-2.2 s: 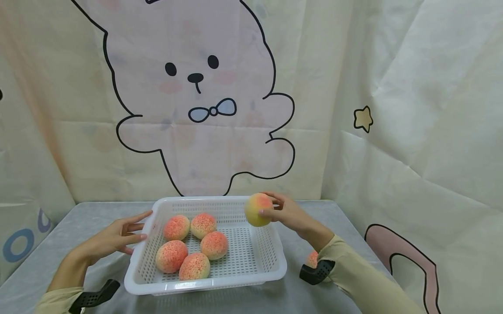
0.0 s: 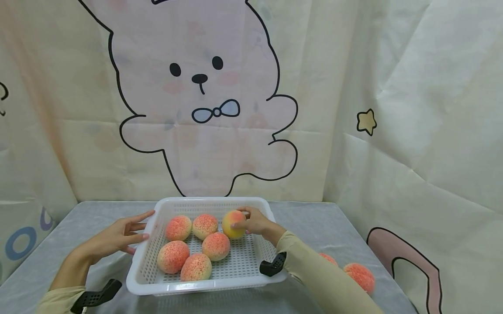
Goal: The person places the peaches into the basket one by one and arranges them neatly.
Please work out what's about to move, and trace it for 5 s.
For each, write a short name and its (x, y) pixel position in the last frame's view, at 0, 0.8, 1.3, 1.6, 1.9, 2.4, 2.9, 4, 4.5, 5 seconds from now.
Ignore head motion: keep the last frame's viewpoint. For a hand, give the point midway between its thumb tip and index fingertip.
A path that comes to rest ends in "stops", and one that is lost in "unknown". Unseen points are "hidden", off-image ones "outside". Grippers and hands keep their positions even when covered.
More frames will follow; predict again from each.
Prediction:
right hand: (236, 220) (234, 220) (234, 219) (236, 215) (239, 213) (249, 209) (264, 206) (298, 211) (310, 222) (330, 235)

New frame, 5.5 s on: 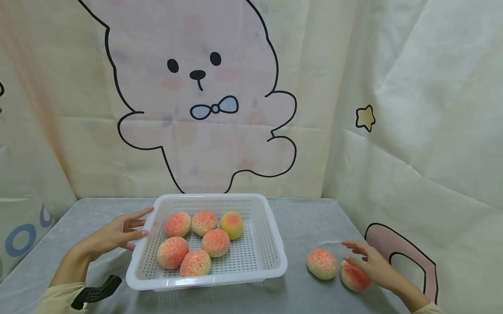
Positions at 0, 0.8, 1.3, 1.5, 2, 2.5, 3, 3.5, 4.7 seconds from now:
large pink creased peach: (356, 275) (358, 276) (358, 277) (358, 276) (360, 258) (350, 248) (333, 241) (320, 237) (284, 230)
right hand: (346, 251) (361, 267) (361, 271) (361, 270) (362, 255) (352, 244) (337, 238) (324, 233) (286, 228)

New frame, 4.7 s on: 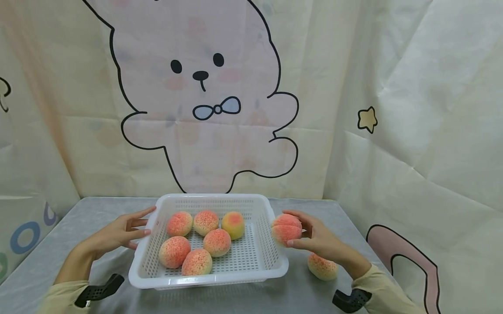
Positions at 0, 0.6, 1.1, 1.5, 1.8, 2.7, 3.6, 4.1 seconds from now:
large pink creased peach: (286, 229) (268, 233) (254, 236) (242, 240) (238, 246) (232, 261) stops
right hand: (288, 228) (269, 231) (254, 234) (242, 239) (238, 246) (233, 262) (233, 262) (237, 247)

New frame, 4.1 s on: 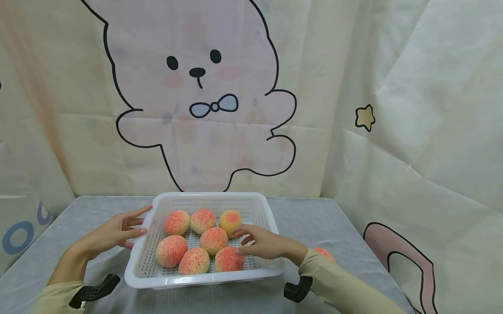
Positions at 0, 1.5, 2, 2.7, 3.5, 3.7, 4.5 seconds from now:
speckled pink and cream peach: (322, 256) (322, 256) (322, 256) (322, 256) (321, 262) (322, 261) (317, 244)
right hand: (235, 246) (292, 220) (307, 226) (323, 242) (324, 257) (324, 256) (320, 239)

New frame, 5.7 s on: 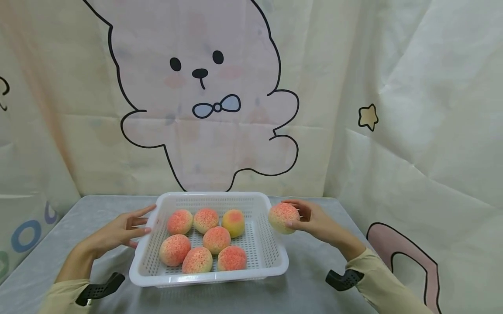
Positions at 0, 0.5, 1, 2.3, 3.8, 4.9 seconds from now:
speckled pink and cream peach: (284, 218) (254, 222) (245, 231) (248, 240) stops
right hand: (287, 215) (254, 220) (245, 230) (247, 241) (247, 223) (267, 204)

